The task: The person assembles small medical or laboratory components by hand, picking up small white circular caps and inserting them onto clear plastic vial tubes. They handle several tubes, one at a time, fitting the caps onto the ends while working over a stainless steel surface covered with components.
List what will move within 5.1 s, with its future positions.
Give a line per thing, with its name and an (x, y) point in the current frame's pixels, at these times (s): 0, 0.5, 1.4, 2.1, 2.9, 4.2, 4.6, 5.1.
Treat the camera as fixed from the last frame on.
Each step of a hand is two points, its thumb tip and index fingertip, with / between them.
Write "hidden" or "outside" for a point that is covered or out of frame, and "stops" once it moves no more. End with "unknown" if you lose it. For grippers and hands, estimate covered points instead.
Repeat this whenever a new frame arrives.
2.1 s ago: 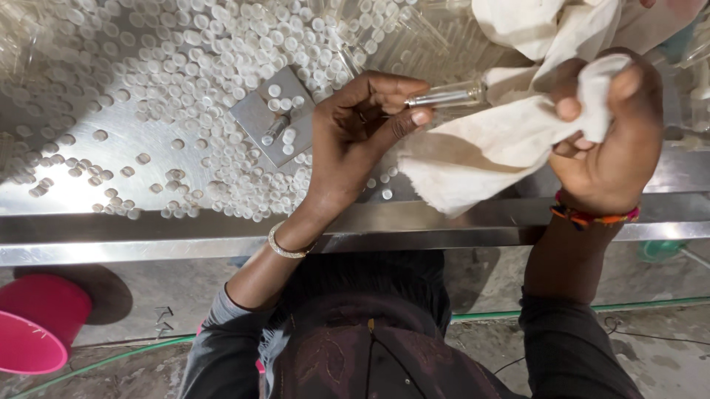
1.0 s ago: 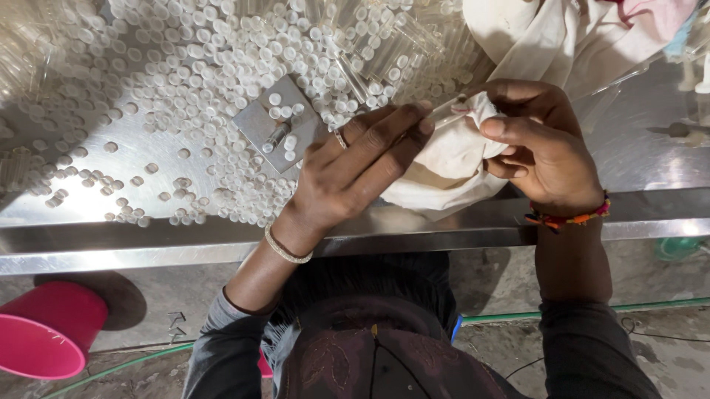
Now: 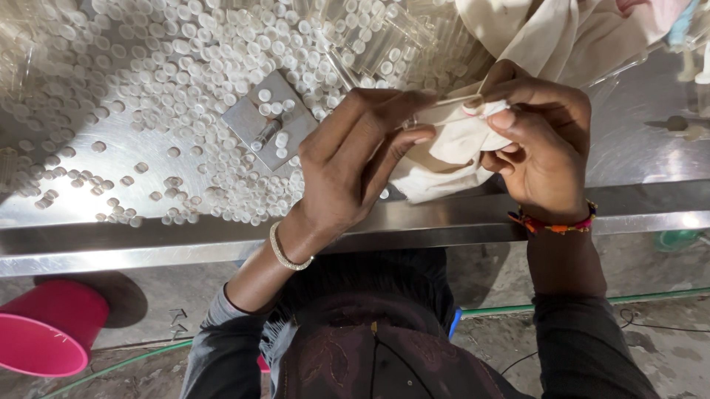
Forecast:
white cloth rag: (453, 153) (453, 153) (477, 92) (442, 105) (455, 103) (471, 106) (481, 113) (539, 53)
clear plastic tube: (446, 107) (435, 108) (402, 124) (415, 129) (389, 145) (455, 148) (468, 148) (345, 182)
left hand: (426, 142)/(419, 98) (424, 135)/(405, 113) (374, 97)/(374, 116) (393, 141)/(383, 128) (356, 118)/(368, 129) (451, 162)/(426, 167) (459, 184)/(440, 166) (330, 163)/(347, 153)
right hand: (502, 112)/(490, 104) (489, 111)/(473, 114) (564, 72)/(617, 38) (449, 125)/(452, 125) (426, 170)/(426, 152) (478, 150)/(465, 149) (507, 154)/(496, 140) (706, 135)/outside

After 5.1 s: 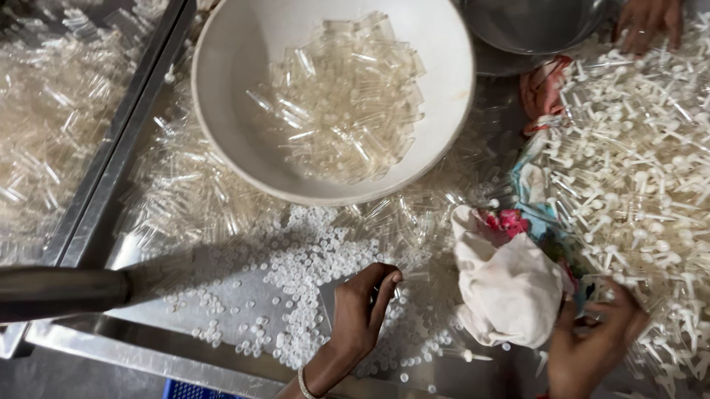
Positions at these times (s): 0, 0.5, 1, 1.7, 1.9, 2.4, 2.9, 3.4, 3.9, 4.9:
clear plastic tube: (396, 290) (384, 318) hidden hidden hidden hidden hidden hidden hidden hidden
bunch of clear capped tubes: hidden hidden hidden (359, 279) (364, 283) (368, 292) (350, 281) (391, 257) (382, 269) (367, 290)
left hand: (394, 275)/(398, 280) (384, 326)/(385, 312) (261, 343)/(224, 300) (327, 268)/(329, 258) (338, 280)/(340, 265) (341, 296)/(345, 285) (347, 284)/(341, 271) (329, 259)/(328, 253) (351, 271)/(357, 259) (334, 266)/(328, 242)
right hand: (570, 306)/(605, 288) (406, 310)/(400, 299) (387, 286)/(383, 259) (365, 286)/(364, 272) (369, 292)/(369, 278) (379, 292)/(384, 280) (350, 289)/(351, 278) (393, 272)/(392, 251) (402, 244)/(389, 213) (353, 292)/(362, 278)

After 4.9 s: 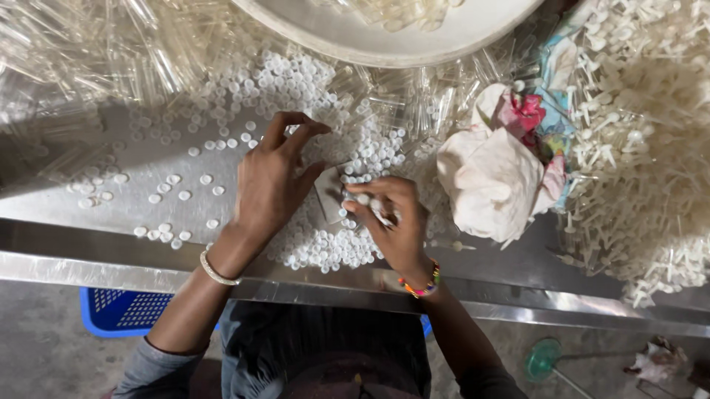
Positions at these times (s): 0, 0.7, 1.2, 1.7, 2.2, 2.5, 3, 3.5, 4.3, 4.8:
bunch of clear capped tubes: (372, 203) (568, 228) (501, 211) (421, 191) (399, 214) (394, 222) (385, 238) (378, 279) (393, 267) (406, 257)
left hand: (328, 166)/(325, 131) (326, 149)/(323, 146) (355, 210)/(364, 193) (379, 226)/(382, 200) (383, 215)/(382, 187) (353, 206)/(366, 181) (325, 182)/(330, 165) (328, 183)/(330, 172) (359, 235)/(369, 223) (370, 245)/(376, 231)
right hand: (350, 202)/(368, 188) (546, 213)/(572, 206) (414, 181)/(405, 147) (408, 179)/(419, 152) (391, 198)/(399, 193) (376, 207)/(372, 177) (357, 229)/(370, 229) (384, 281)/(363, 251) (412, 254)/(403, 231) (400, 250)/(400, 224)

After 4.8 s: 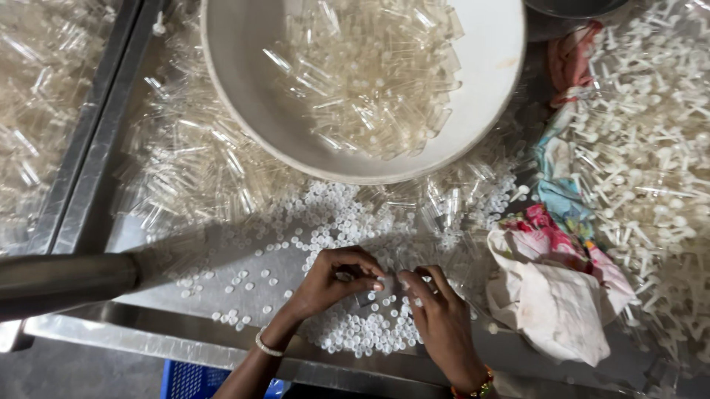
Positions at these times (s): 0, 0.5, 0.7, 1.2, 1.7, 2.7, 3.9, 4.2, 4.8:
bunch of clear capped tubes: (415, 299) (419, 281) (410, 277) (410, 273) (392, 284) hidden (393, 276) (400, 221) (402, 274)
left hand: (377, 286)/(381, 275) (374, 283)/(378, 272) (377, 281)/(379, 270) (375, 280)/(375, 268) (366, 266)/(370, 249) (349, 241)/(344, 235) (341, 238)/(347, 228) (342, 243)/(343, 241) (353, 250)/(353, 240)
right hand: (410, 294)/(404, 270) (426, 295)/(419, 255) (419, 284)/(413, 262) (414, 279)/(407, 245) (388, 278)/(387, 256) (396, 223)/(374, 213) (379, 270)/(385, 257) (391, 214)/(403, 215) (384, 262)/(388, 248)

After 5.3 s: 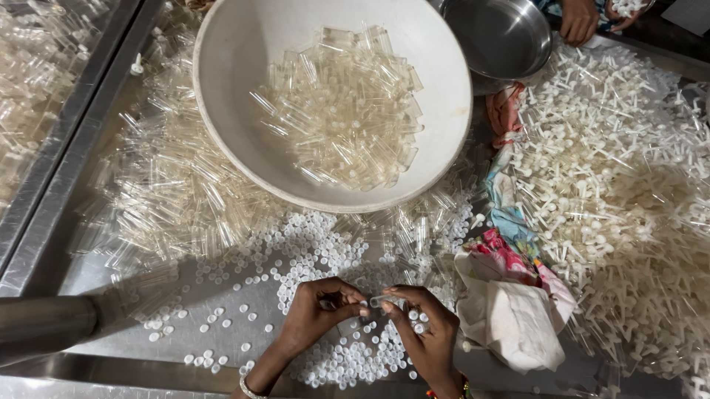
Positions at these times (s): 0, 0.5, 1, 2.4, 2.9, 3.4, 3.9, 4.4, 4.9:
bunch of clear capped tubes: (410, 315) (386, 321) (384, 248) (396, 295) (384, 289) (377, 295) (392, 283) (393, 279) (393, 273)
left hand: (359, 310)/(358, 300) (341, 291)/(344, 271) (343, 282)/(343, 277) (357, 294)/(353, 286) (356, 295)/(346, 290) (345, 287)/(342, 276) (353, 290)/(357, 272) stops
right hand: (392, 306)/(395, 293) (363, 312)/(370, 303) (365, 252)/(373, 245) (375, 299)/(372, 281) (366, 290)/(368, 276) (352, 292)/(362, 284) (366, 282)/(378, 263) (368, 285)/(379, 277) (375, 269)/(388, 266)

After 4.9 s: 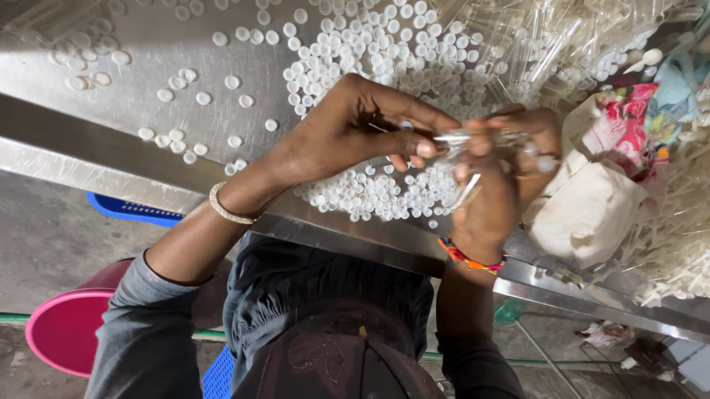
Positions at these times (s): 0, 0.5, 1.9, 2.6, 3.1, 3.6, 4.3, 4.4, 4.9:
square metal plate with peg: (402, 143) (402, 143) hidden hidden (372, 122) (348, 165) (370, 112) stops
bunch of clear capped tubes: (499, 155) (502, 178) (437, 179) hidden hidden hidden hidden hidden hidden
left hand: (420, 148)/(447, 127) (410, 95)/(430, 51) (406, 147)/(426, 120) (417, 147)/(426, 134) (409, 95)/(403, 104) (370, 165)/(367, 155) (375, 146)/(381, 70) (346, 145)/(343, 30) (339, 30)/(344, 13)
right hand: (472, 134)/(493, 136) (474, 150)/(500, 140) (412, 152)/(432, 146) (456, 163)/(523, 112) (344, 200)/(325, 173) (412, 192)/(398, 176) (432, 120)/(444, 74) (441, 112)/(451, 58) outside

